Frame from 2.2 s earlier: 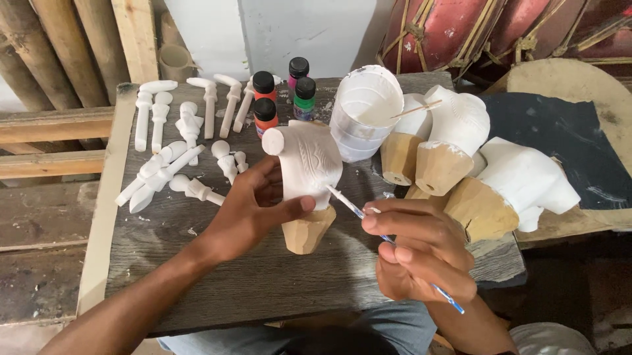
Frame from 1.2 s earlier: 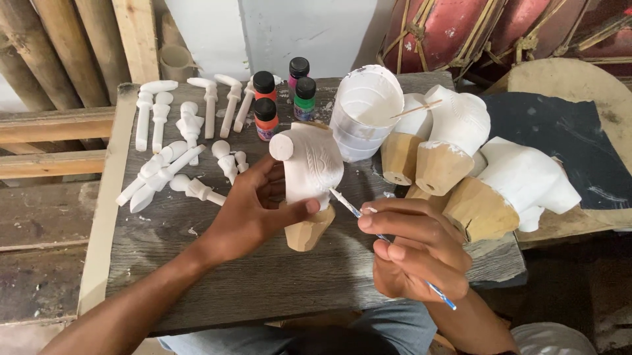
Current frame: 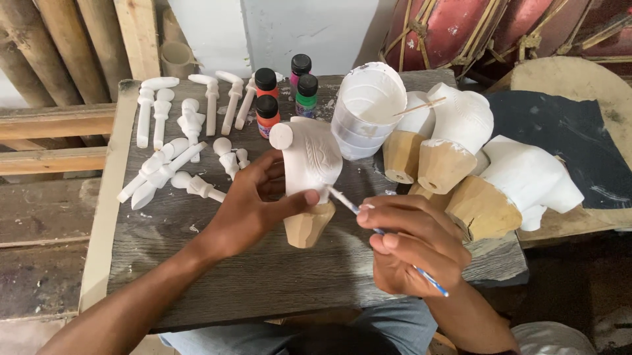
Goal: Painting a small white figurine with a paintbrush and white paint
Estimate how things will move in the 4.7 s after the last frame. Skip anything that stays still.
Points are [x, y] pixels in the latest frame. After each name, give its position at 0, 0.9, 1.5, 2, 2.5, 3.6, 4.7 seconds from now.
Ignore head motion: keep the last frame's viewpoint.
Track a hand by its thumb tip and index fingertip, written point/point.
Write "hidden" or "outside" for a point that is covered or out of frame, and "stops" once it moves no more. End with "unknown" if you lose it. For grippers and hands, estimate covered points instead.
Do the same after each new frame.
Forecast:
white carved torso figurine with wooden base: [310, 178] [304, 175] [301, 172] [301, 173] [296, 171] [292, 165] [294, 170]
thin blue and white paintbrush: [387, 241] [375, 222] [381, 228] [386, 239] [393, 196] [377, 117] [389, 117]
left hand: [317, 197]/[311, 161] [308, 192]/[307, 158] [303, 187]/[305, 153] [303, 188]/[308, 157] [295, 188]/[303, 160] [283, 175]/[291, 151] [306, 189]/[307, 168]
right hand: [377, 243]/[386, 236] [366, 216]/[369, 217] [368, 222]/[382, 229] [372, 237]/[392, 242] [376, 187]/[390, 189] [376, 119]/[365, 111] [383, 123]/[374, 119]

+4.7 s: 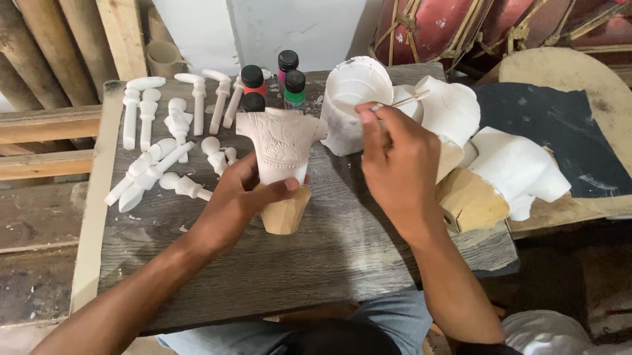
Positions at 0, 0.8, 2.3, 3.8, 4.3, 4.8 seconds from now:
white carved torso figurine with wooden base: [282, 166] [281, 165] [291, 164] [293, 166] stops
thin blue and white paintbrush: [375, 108] [414, 110] [446, 150] [373, 210] [376, 210] [367, 217]
right hand: [370, 115]/[361, 111] [434, 116]/[429, 109] [443, 148]/[480, 159] [362, 211]/[394, 218] [366, 211]/[393, 223] [358, 219]/[381, 229]

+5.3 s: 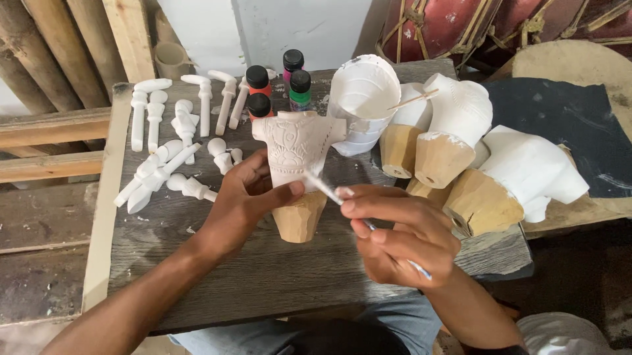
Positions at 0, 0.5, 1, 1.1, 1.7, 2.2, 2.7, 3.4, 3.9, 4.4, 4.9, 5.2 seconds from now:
thin blue and white paintbrush: [367, 224] [368, 223] [364, 224] [370, 223] [377, 219] [376, 231] [381, 222] [384, 226] [388, 227] [393, 210] [397, 210] [403, 206]
left hand: [302, 188]/[304, 163] [304, 190]/[303, 163] [304, 191]/[304, 158] [303, 189]/[302, 161] [307, 202]/[309, 155] [308, 206]/[304, 151] [304, 200]/[304, 151] [304, 197]/[308, 149] [301, 198]/[307, 150] [302, 197]/[310, 150] [301, 197]/[311, 153] [301, 196]/[309, 149]
right hand: [350, 229]/[372, 234] [351, 227]/[379, 232] [348, 231]/[373, 234] [356, 230]/[380, 233] [362, 226]/[383, 232] [356, 231]/[383, 238] [365, 219]/[398, 242] [375, 227]/[390, 232] [375, 233]/[393, 233] [385, 208]/[410, 222] [383, 206]/[402, 212] [394, 206]/[417, 215]

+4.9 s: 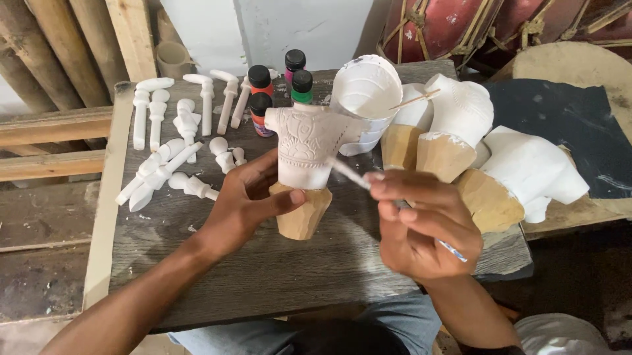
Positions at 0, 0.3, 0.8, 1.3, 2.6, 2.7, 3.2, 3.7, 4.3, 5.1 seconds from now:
white carved torso figurine with wooden base: [306, 169] [302, 165] [304, 167] [303, 165] [304, 171] [304, 170] [290, 158] [292, 157] [293, 162] [297, 167]
thin blue and white paintbrush: [398, 207] [404, 203] [412, 200] [420, 161] [376, 105] [375, 106] [411, 113] [437, 115] [421, 169] [407, 189]
left hand: [302, 195]/[312, 152] [302, 194]/[310, 147] [304, 200]/[308, 151] [306, 195]/[307, 143] [307, 204]/[309, 150] [307, 204]/[308, 148] [298, 188]/[292, 139] [296, 185]/[292, 135] [291, 189]/[298, 140] [290, 194]/[303, 147]
right hand: [384, 204]/[403, 210] [395, 204]/[418, 212] [403, 200]/[425, 200] [415, 157]/[425, 160] [369, 112]/[366, 116] [369, 115]/[366, 122] [428, 110]/[412, 115] [451, 113]/[450, 107] [437, 169]/[457, 168] [413, 196]/[427, 196]

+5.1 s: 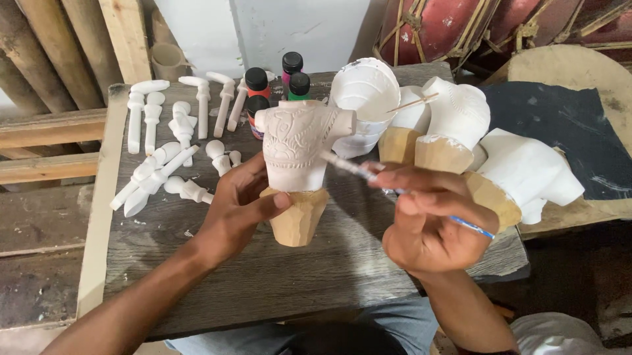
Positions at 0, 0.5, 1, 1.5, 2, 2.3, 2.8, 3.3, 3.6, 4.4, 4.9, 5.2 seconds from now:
thin blue and white paintbrush: [407, 194] [403, 200] [409, 192] [414, 188] [414, 188] [413, 199] [418, 185] [419, 191] [416, 214] [410, 205] [421, 203] [406, 126]
left hand: [289, 199]/[302, 151] [288, 198]/[302, 150] [289, 200]/[302, 153] [292, 202]/[306, 155] [291, 207]/[305, 152] [291, 205]/[305, 155] [294, 207]/[308, 158] [295, 208]/[307, 158] [296, 210]/[305, 159] [296, 208]/[308, 158] [296, 211]/[307, 158] [287, 201]/[296, 144]
right hand: [413, 201]/[427, 201] [407, 202]/[429, 205] [416, 195]/[429, 197] [420, 197]/[435, 194] [422, 194]/[439, 193] [420, 198]/[437, 201] [423, 192]/[439, 191] [425, 193]/[438, 199] [414, 219]/[434, 220] [408, 216]/[418, 210] [415, 200]/[436, 204] [403, 131]/[420, 125]

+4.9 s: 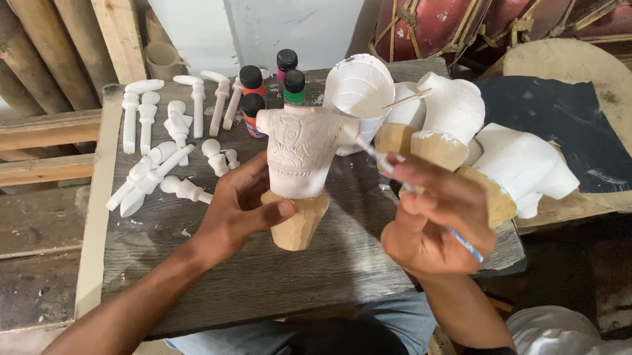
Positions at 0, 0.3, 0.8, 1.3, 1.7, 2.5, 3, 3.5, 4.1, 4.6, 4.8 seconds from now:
white carved torso figurine with wooden base: [299, 176] [288, 166] [286, 170] [285, 167] [285, 162] [287, 163] [288, 163] [289, 163] [297, 173] stops
thin blue and white paintbrush: [416, 197] [400, 121] [369, 110] [398, 109] [420, 116] [409, 130] [414, 134] [436, 149] [425, 165] [421, 173] [415, 183]
left hand: [292, 208]/[303, 155] [283, 198]/[292, 141] [280, 203]/[290, 144] [282, 197]/[287, 139] [285, 190]/[286, 139] [288, 191]/[287, 140] [289, 191]/[288, 144] [289, 191]/[290, 139] [288, 202]/[300, 152] stops
right hand: [410, 195]/[430, 198] [398, 126]/[415, 120] [365, 114]/[369, 113] [420, 114]/[411, 100] [433, 122]/[450, 121] [420, 134]/[424, 119] [425, 143]/[432, 121] [458, 157]/[476, 152] [448, 167]/[480, 176] [444, 181]/[471, 188] [435, 187]/[464, 194]

